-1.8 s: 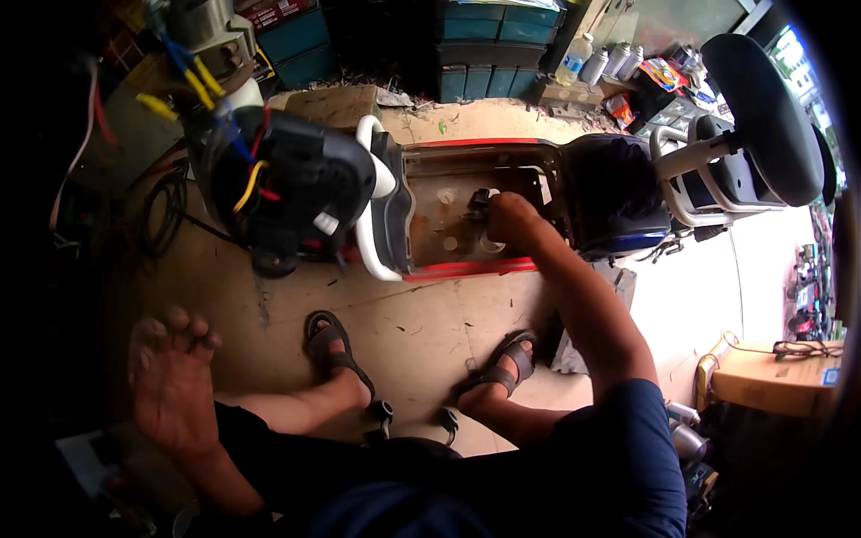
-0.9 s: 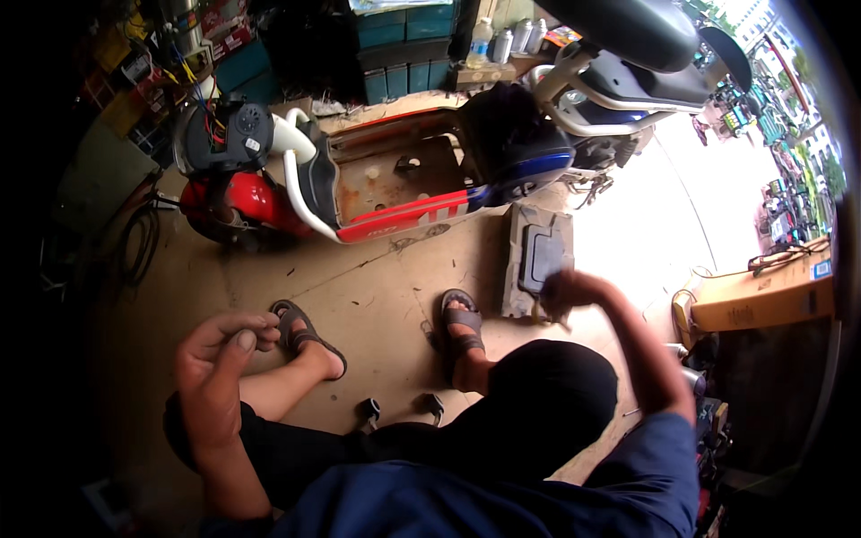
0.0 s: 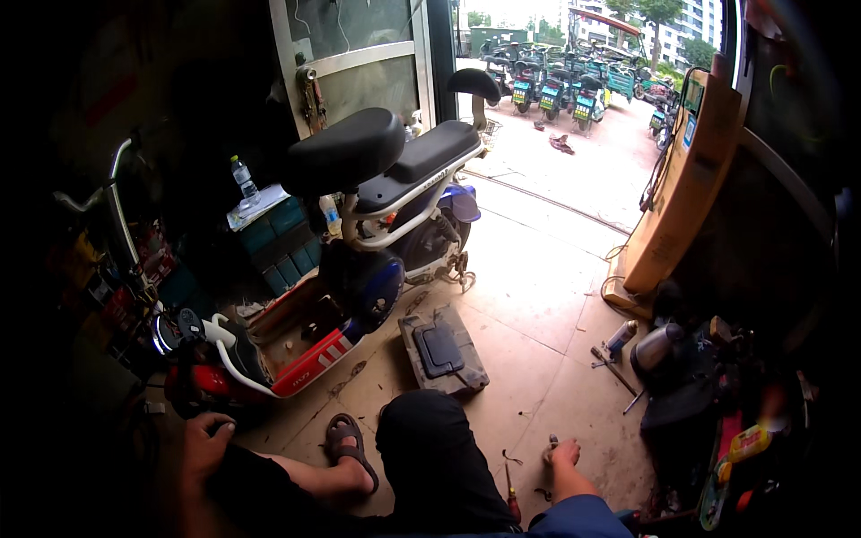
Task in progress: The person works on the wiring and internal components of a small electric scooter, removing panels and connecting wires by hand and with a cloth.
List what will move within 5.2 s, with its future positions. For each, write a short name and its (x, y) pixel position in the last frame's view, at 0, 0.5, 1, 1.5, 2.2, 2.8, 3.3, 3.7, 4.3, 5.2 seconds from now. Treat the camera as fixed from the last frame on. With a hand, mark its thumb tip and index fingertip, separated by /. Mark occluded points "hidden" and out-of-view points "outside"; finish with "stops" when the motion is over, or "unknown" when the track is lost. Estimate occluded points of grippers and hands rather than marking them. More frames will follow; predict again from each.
black power cable with plug: hidden hidden hidden hidden (302, 314) (311, 337) (364, 332) (312, 284) (318, 289) (328, 297)
left hand: (230, 429)/(232, 426) (255, 429)/(256, 422) (281, 427)/(281, 417) (360, 465)/(355, 457) (366, 423)/(361, 422) (413, 462)/(405, 469) (422, 453)/(426, 458) (442, 444)/(442, 446) (448, 419)/(447, 425) (354, 312)/(359, 306)
right hand: (558, 448)/(567, 446) (525, 502)/(525, 496) (528, 399)/(532, 396) (425, 360)/(442, 345) (448, 348)/(451, 333) (323, 355)/(322, 350) (388, 342)/(382, 344) (333, 303)/(332, 300) (335, 291)/(334, 284) (342, 294)/(338, 293)

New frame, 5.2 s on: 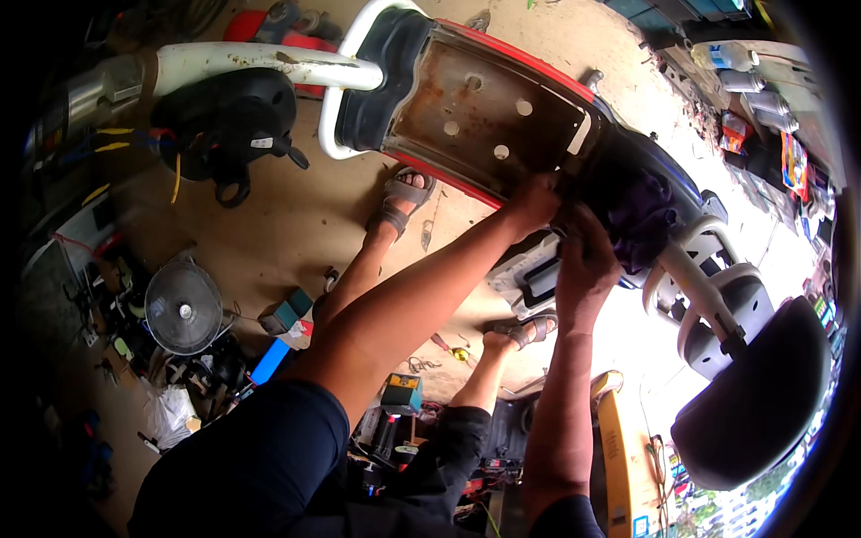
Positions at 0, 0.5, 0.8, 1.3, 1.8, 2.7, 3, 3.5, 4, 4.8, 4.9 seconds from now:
grey battery pack with black handle: (533, 276) (533, 276) (533, 276) (533, 276) (533, 276) (464, 303) (432, 331) (486, 280) (457, 249) (452, 225) (459, 224)
black power cable with plug: (562, 218) (563, 213) (554, 213) (559, 235) (578, 256) (575, 237) hidden hidden hidden hidden hidden
left hand: (567, 194)/(579, 196) (560, 182)/(570, 175) (549, 195)/(554, 191) (549, 203)/(549, 198) (554, 302)/(555, 287) (475, 333)/(472, 329) (424, 368)/(422, 363) (435, 342)/(439, 334) (424, 301)/(429, 292) (419, 298)/(429, 275) (436, 299)/(428, 266)
right hand: (575, 231)/(580, 209) (597, 212)/(595, 193) (580, 210)/(582, 191) (589, 281)/(573, 247) (599, 259)/(587, 239) (575, 228)/(564, 219) (573, 226)/(562, 215) (568, 230)/(557, 219) (567, 238)/(556, 226) (563, 251)/(551, 238) (564, 244)/(553, 231)

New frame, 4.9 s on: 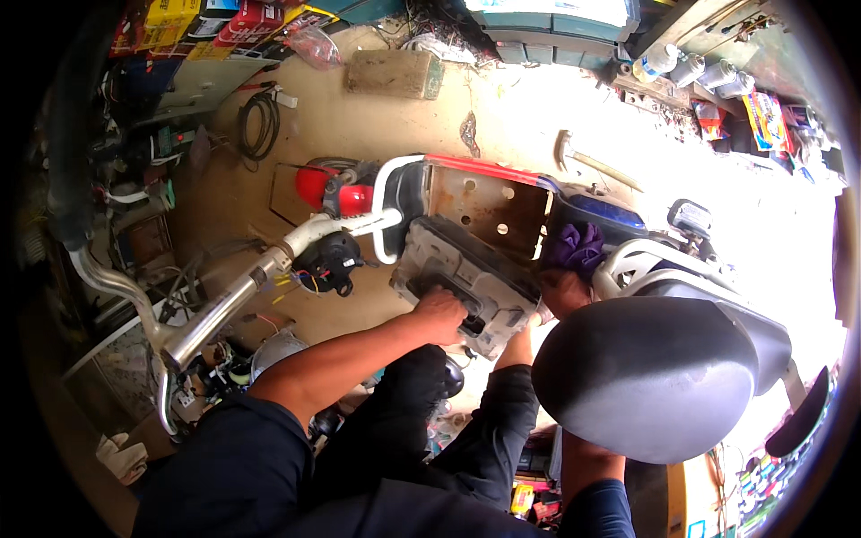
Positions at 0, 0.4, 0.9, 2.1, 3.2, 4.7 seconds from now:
grey battery pack with black handle: (464, 291) (464, 284) (465, 291) (482, 264) (486, 238) (475, 220)
left hand: (461, 338)/(455, 319) (477, 347)/(454, 326) (469, 336)/(463, 326) (481, 296)/(443, 290) (478, 269)/(453, 263) (464, 251)/(459, 247)

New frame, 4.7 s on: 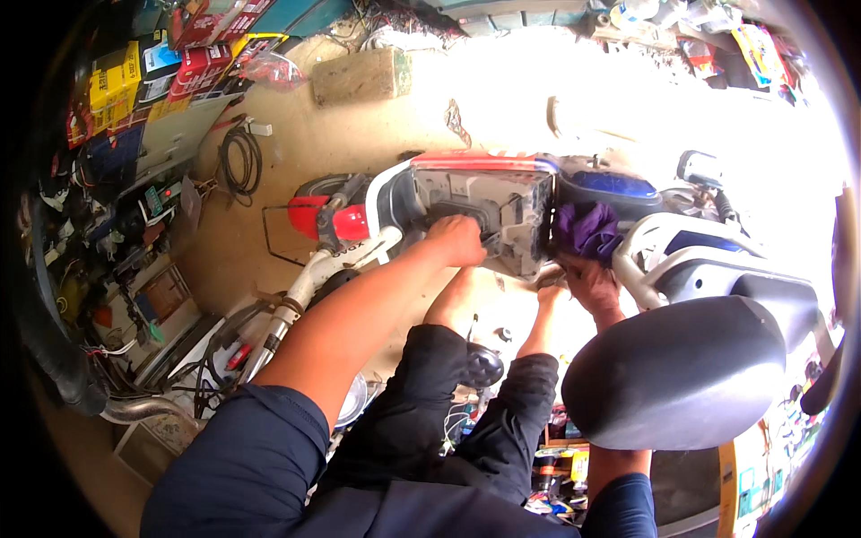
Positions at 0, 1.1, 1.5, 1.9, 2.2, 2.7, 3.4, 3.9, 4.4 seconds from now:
black power cable with plug: hidden hidden (516, 281) (505, 265) (510, 250) (507, 243) (505, 236) stops
purple cloth: (587, 229) (587, 229) (587, 229) (587, 229) (587, 229) (587, 229) (569, 244) (583, 235) (583, 235)
left hand: (477, 250)/(471, 245) (501, 239)/(496, 229) (503, 236)/(497, 218) (481, 206)/(478, 185) (492, 247)/(487, 223) (495, 249)/(493, 233) (497, 243)/(501, 226) (499, 233)/(502, 221) (498, 235)/(495, 228)
right hand: (570, 268)/(560, 252) (565, 258)/(562, 246) (519, 281)/(524, 281) (512, 257)/(504, 265) (521, 253)/(525, 243) (525, 248)/(523, 231) (570, 253)/(566, 245) (524, 243)/(522, 239) (515, 247)/(517, 236)

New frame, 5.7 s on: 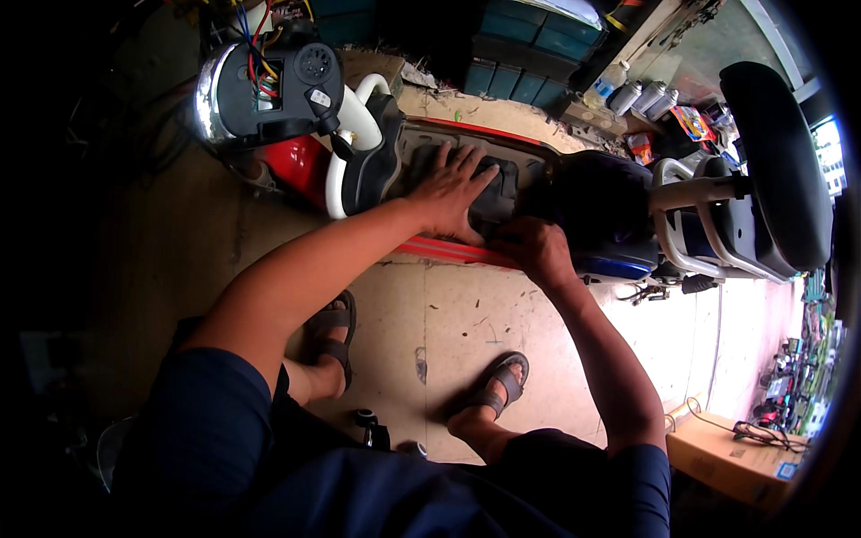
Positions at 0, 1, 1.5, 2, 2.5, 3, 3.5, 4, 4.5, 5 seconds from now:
purple cloth: (601, 199) (601, 199) (593, 190) (586, 177) (584, 157) (583, 164) (566, 165) (605, 248) (607, 275) (615, 272)
right hand: (498, 247)/(504, 238) (498, 243)/(506, 239) (575, 178)/(582, 159) (577, 159)/(577, 162) (617, 150)/(625, 154) (608, 153)/(615, 150) (574, 149)/(580, 146) (645, 253)/(649, 243) (618, 227)/(638, 225) (579, 246)/(597, 222)

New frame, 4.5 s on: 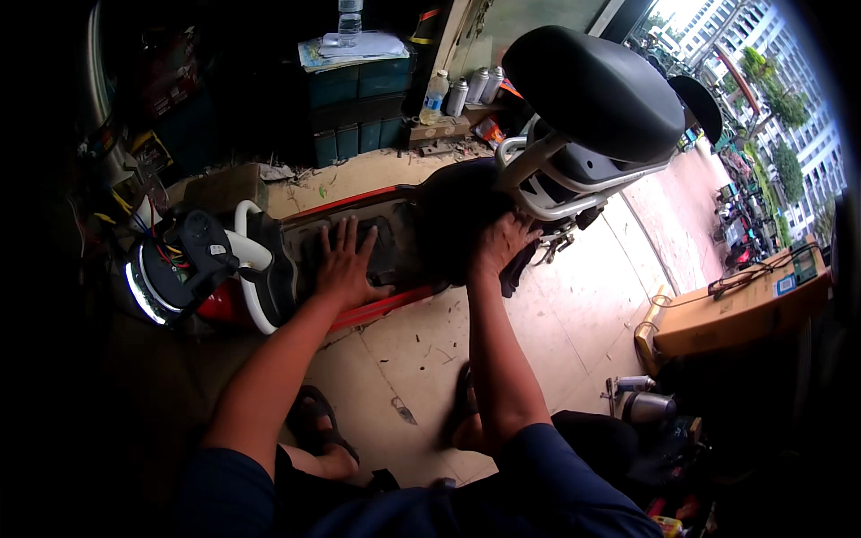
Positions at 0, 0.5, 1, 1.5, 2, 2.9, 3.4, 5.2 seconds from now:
purple cloth: (504, 258) (506, 254) (489, 289) (397, 315) (453, 341) (453, 325) (500, 269) hidden
left hand: (388, 287)/(372, 225) (388, 291)/(372, 228) (387, 286)/(373, 225) (388, 287)/(376, 224) (355, 361)/(372, 305) (305, 452)/(302, 403) (298, 449)/(296, 400) (399, 420)/(397, 383)
right hand: (493, 217)/(509, 205) (467, 251)/(470, 225) (532, 285)/(543, 270) (399, 333)/(401, 316) (463, 287)/(473, 275) (405, 306)/(415, 299) (511, 266)/(515, 263) (632, 136)/(630, 124)

